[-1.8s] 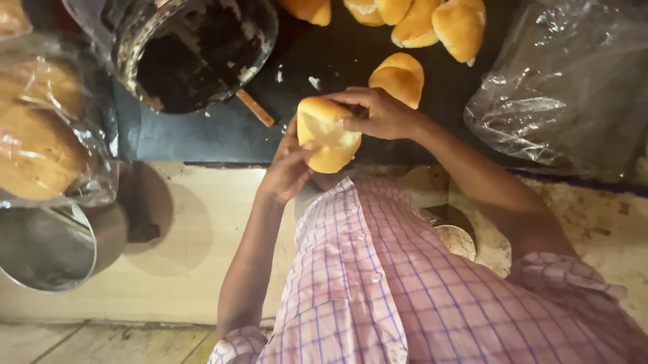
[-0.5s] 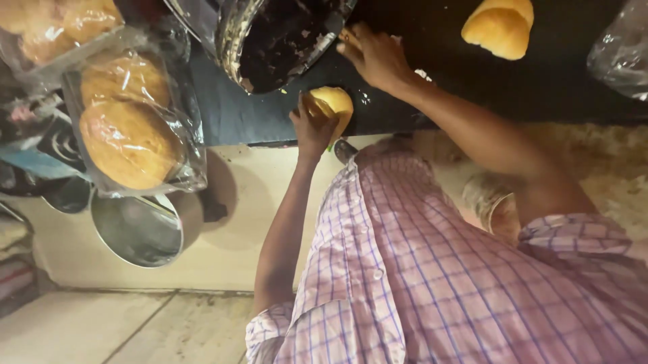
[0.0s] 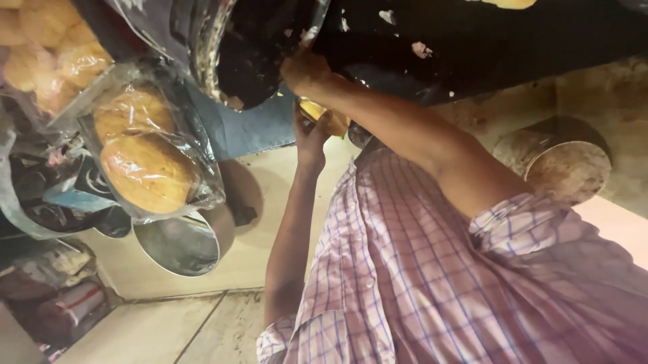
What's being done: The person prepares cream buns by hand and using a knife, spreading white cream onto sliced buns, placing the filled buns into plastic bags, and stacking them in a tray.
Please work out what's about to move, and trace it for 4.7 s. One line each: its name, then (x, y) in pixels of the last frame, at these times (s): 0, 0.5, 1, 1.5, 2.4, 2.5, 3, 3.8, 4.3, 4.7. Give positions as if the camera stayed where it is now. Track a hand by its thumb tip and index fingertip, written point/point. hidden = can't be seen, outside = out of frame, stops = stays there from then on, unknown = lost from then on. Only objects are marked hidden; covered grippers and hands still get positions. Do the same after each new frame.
sliced golden bun: (322, 114) (333, 92) (345, 75) (350, 69) (334, 82) (331, 80) (343, 68) (344, 72) (334, 75) (330, 85)
long knife with wooden handle: (321, 41) (332, 44) (411, 72) (422, 75) (386, 56) (382, 54) (359, 42) (428, 76) (354, 52) (373, 56)
left hand: (326, 116)/(299, 99) (331, 107)/(299, 99) (343, 93)/(323, 80) (346, 94)/(327, 82) (332, 98)/(315, 86) (330, 97)/(312, 84) (336, 95)/(318, 78) (342, 96)/(321, 85) (333, 98)/(312, 88) (329, 105)/(309, 94)
right hand: (284, 67)/(291, 71) (383, 69)/(373, 70) (454, 98)/(442, 79) (472, 98)/(448, 85) (295, 25)/(290, 22) (277, 25)/(273, 20) (418, 60)/(398, 57) (484, 104)/(467, 80) (398, 76)/(385, 54) (236, 40)/(241, 43)

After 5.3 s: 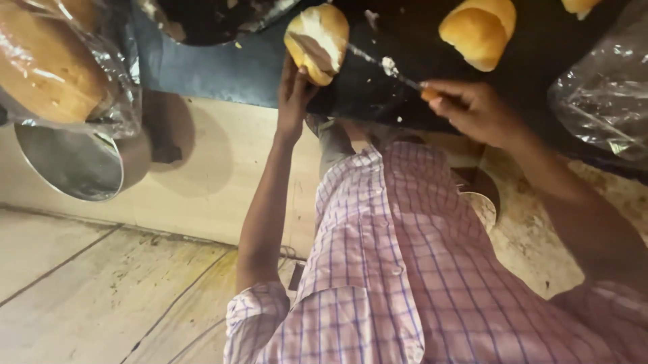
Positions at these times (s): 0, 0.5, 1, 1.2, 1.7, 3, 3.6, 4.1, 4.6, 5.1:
sliced golden bun: (317, 42) (317, 44) (326, 49) (320, 51) (330, 56) hidden hidden hidden hidden hidden
sliced golden bun: (478, 31) (478, 31) (478, 31) (478, 31) (478, 31) (532, 46) (272, 125) (309, 124) (347, 95) (376, 48)
long knife with wooden handle: (383, 67) (382, 83) (468, 74) (451, 61) (478, 37) (615, 90) (338, 42) (320, 21) stops
left hand: (300, 71)/(290, 49) (311, 64)/(291, 47) (325, 57)/(302, 31) (324, 57)/(298, 33) (327, 72)/(300, 30) (528, 73)/(515, 34) (264, 150)/(266, 123) (260, 121)/(283, 101) (315, 51)/(339, 55) (379, 88)/(378, 61)
right hand: (426, 101)/(415, 78) (438, 136)/(424, 105) (489, 139)/(496, 115) (479, 132)/(486, 105) (502, 123)/(510, 96) (593, 159)/(611, 132) (362, 91)/(365, 61) (322, 105)/(309, 102) (361, 92)/(358, 54) (398, 97)/(411, 63)

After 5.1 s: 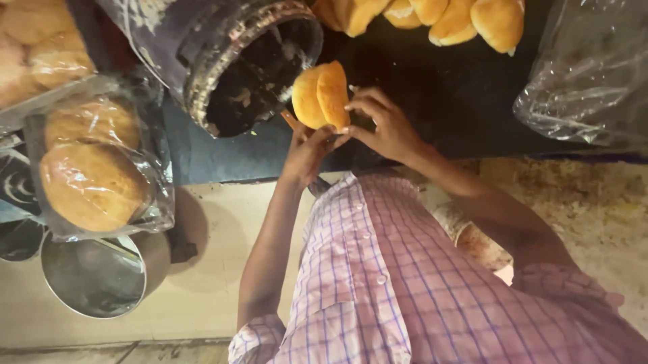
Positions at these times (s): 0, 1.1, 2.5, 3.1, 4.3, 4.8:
sliced golden bun: (321, 97) (365, 94) (363, 126) (347, 130) (235, 166) (236, 159)
long knife with wooden handle: (271, 99) (271, 99) (271, 99) (271, 99) (224, 102) (220, 109)
left hand: (329, 126)/(326, 106) (372, 116)/(362, 101) (357, 116)/(352, 104) (342, 124)/(337, 114) (239, 181)/(202, 173) (194, 167)/(157, 158)
right hand: (346, 129)/(348, 101) (380, 113)/(388, 73) (382, 114)/(366, 92) (365, 126)/(351, 95) (243, 124)/(245, 110) (241, 131)/(252, 130)

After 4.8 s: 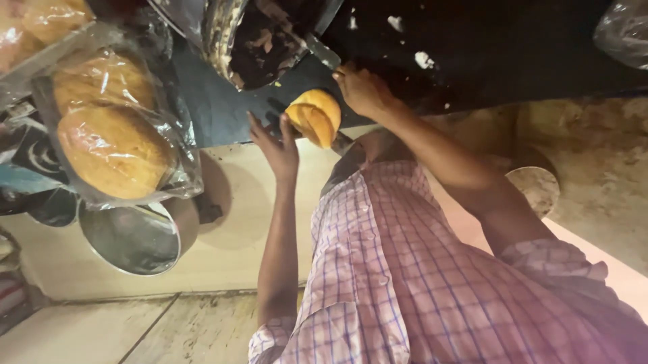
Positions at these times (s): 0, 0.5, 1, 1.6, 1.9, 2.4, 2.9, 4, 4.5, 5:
sliced golden bun: (314, 117) (314, 117) (314, 117) (314, 117) (314, 117) (329, 111) (354, 65) (369, 54) (360, 54) (340, 50)
long knife with wooden handle: (315, 48) (313, 43) (312, 37) outside (317, 16) (442, 39) (434, 66) (465, 73) (376, 57) (241, 74)
dark cream bucket: (251, 35) (243, 18) outside outside outside outside outside outside outside (211, 12)
left hand: (290, 118)/(249, 110) (251, 70)/(224, 56) (274, 58)/(256, 50) (270, 56)/(245, 37) (269, 74)/(231, 52) (342, 117)/(319, 87) (367, 69)/(344, 44) (360, 70)/(342, 43) (341, 79)/(318, 64) (219, 112)/(183, 99)
right hand: (339, 73)/(347, 73) (358, 2)/(359, 6) (333, 50)/(335, 68) (288, 1)/(297, 15) (339, 44)/(343, 63) (465, 89)/(456, 98) (464, 106)/(454, 106) (504, 113)/(488, 93) (412, 102)/(398, 78) (286, 121)/(273, 102)

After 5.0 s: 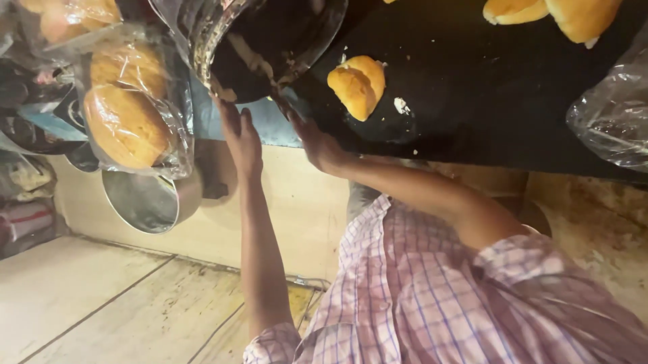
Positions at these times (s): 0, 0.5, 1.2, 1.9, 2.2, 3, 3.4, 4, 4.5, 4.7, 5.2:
sliced golden bun: (357, 86) (357, 86) (357, 86) (391, 93) (389, 95) (397, 93) (390, 88) (389, 89) outside outside hidden
long knife with wooden handle: (271, 85) (335, 114) (294, 138) (443, 134) (425, 128) (419, 136) (481, 111) (498, 85) (580, 83) (597, 88) (517, 83)
dark cream bucket: (248, 42) (262, 29) (286, 35) (286, 45) stops
left hand: (244, 113)/(216, 96) (252, 122)/(228, 89) (258, 119)/(244, 82) (397, 111)/(371, 80) (392, 115)/(381, 85) (392, 113)/(360, 81) (386, 106)/(376, 82) (389, 97)/(360, 95) (555, 21)/outside outside (400, 112)/(395, 85)
right hand: (304, 133)/(296, 113) (370, 167)/(361, 142) (346, 174)/(335, 192) (487, 196)/(484, 184) (478, 175)/(474, 163) (475, 182)/(466, 160) (520, 186)/(530, 162) (534, 172)/(556, 143) (604, 186)/outside (608, 198)/outside (542, 172)/(548, 147)

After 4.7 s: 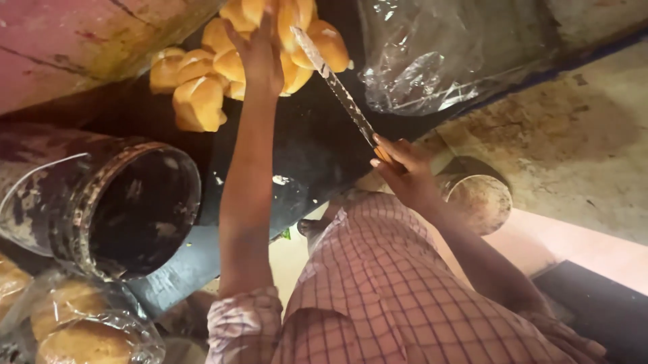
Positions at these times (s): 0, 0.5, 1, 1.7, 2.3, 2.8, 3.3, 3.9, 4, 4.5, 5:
cream-filled golden bun: (199, 103) (199, 103) (199, 103) (199, 103) (214, 108) (219, 270) (202, 318) (200, 330) (196, 335) (200, 330) (210, 269)
long knife with wooden handle: (342, 96) (310, 125) (156, 222) (181, 209) (181, 209) (181, 209) (173, 207) (165, 204) (164, 201) (116, 225) (212, 220)
left hand: (265, 22)/(228, 27) (245, 212)/(224, 201) (202, 340)/(185, 343) (212, 146)/(202, 138) (205, 124)/(176, 136) (164, 311)/(168, 290) (148, 358)/(154, 337) (152, 341)/(159, 323) (149, 346)/(157, 328) (152, 344)/(161, 324) (134, 312)/(150, 282)
right hand: (374, 164)/(375, 135) (341, 176)/(332, 159) (172, 261)/(160, 247) (315, 183)/(311, 171) (303, 158)/(296, 146) (172, 302)/(133, 258) (125, 255)/(131, 245) (101, 245)/(107, 237) (103, 242)/(108, 234) (124, 233)/(126, 230) (216, 244)/(193, 235)

